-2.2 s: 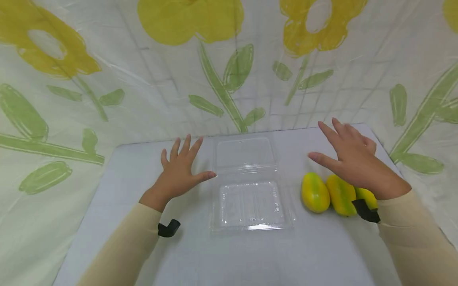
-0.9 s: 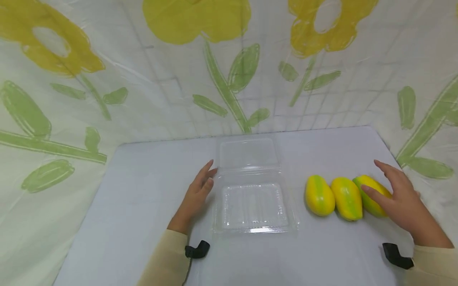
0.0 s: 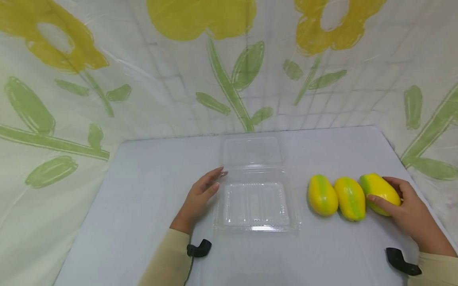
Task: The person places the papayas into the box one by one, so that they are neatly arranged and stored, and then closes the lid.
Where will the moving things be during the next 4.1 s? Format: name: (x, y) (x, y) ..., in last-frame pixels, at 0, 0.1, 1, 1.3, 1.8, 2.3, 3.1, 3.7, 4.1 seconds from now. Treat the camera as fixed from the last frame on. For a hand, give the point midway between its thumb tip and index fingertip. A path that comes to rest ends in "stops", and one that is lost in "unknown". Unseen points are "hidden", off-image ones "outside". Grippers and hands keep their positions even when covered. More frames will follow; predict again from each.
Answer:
yellow-green papaya: (380, 193) (380, 193) (380, 191) (383, 190) (385, 185) (382, 179) (360, 169) (340, 167) (325, 167)
right hand: (377, 185) (377, 185) (375, 184) (378, 182) (382, 179) (377, 175) (355, 167) (335, 166) (322, 168)

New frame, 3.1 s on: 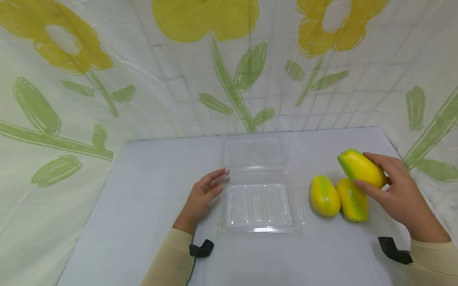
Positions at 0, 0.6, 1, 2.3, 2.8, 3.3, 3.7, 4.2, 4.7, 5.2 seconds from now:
yellow-green papaya: (362, 169) (342, 167) (327, 167) (273, 183) (257, 189) (249, 190) (245, 192) (245, 192) stops
right hand: (357, 168) (337, 167) (324, 168) (270, 185) (255, 191) (247, 191) (243, 193) (242, 193) (244, 191) (245, 190)

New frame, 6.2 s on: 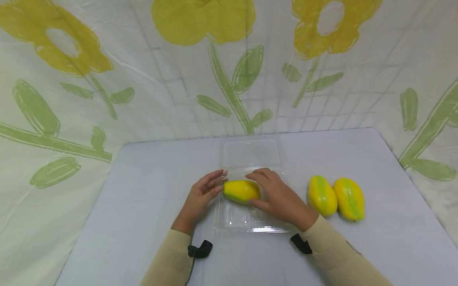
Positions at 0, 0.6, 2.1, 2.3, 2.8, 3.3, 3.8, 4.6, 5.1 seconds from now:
right hand: (245, 190) (256, 183) (303, 166) (312, 166) (331, 168) (347, 171) (348, 183) (342, 190) (347, 190)

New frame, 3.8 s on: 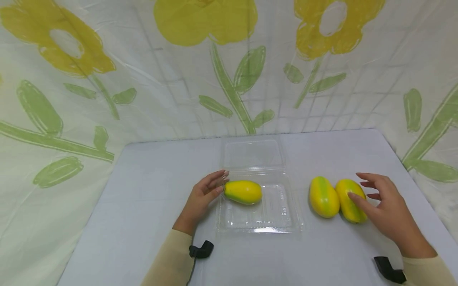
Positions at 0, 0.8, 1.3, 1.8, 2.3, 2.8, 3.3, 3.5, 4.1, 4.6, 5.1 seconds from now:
yellow-green papaya: (351, 200) (351, 197) (353, 193) (355, 189) (356, 185) (358, 180) (356, 175) (353, 172) (341, 170) (325, 171) (313, 173)
right hand: (350, 184) (344, 192) (349, 191) (354, 190) (359, 186) (362, 182) (361, 177) (358, 174) (347, 173) (333, 175) (318, 178)

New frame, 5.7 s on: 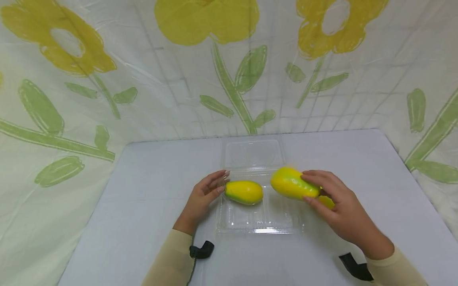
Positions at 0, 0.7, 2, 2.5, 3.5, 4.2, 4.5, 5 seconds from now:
yellow-green papaya: (295, 184) (272, 199) (248, 213) (243, 213) (247, 214) stops
right hand: (301, 190) (277, 203) (248, 215) (243, 215) (245, 214) (251, 206) (263, 190) (287, 175)

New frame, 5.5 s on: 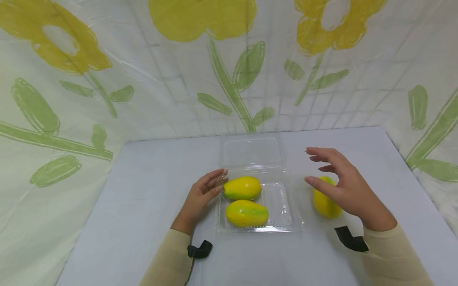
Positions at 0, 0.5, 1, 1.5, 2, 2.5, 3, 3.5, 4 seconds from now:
yellow-green papaya: (327, 199) (327, 199) (327, 199) (327, 198) (326, 198) (326, 196) (325, 191) (324, 188) (322, 184)
right hand: (305, 166) (315, 160) (318, 165) (314, 180) (312, 184) (312, 182) (314, 177) (314, 173) (314, 172)

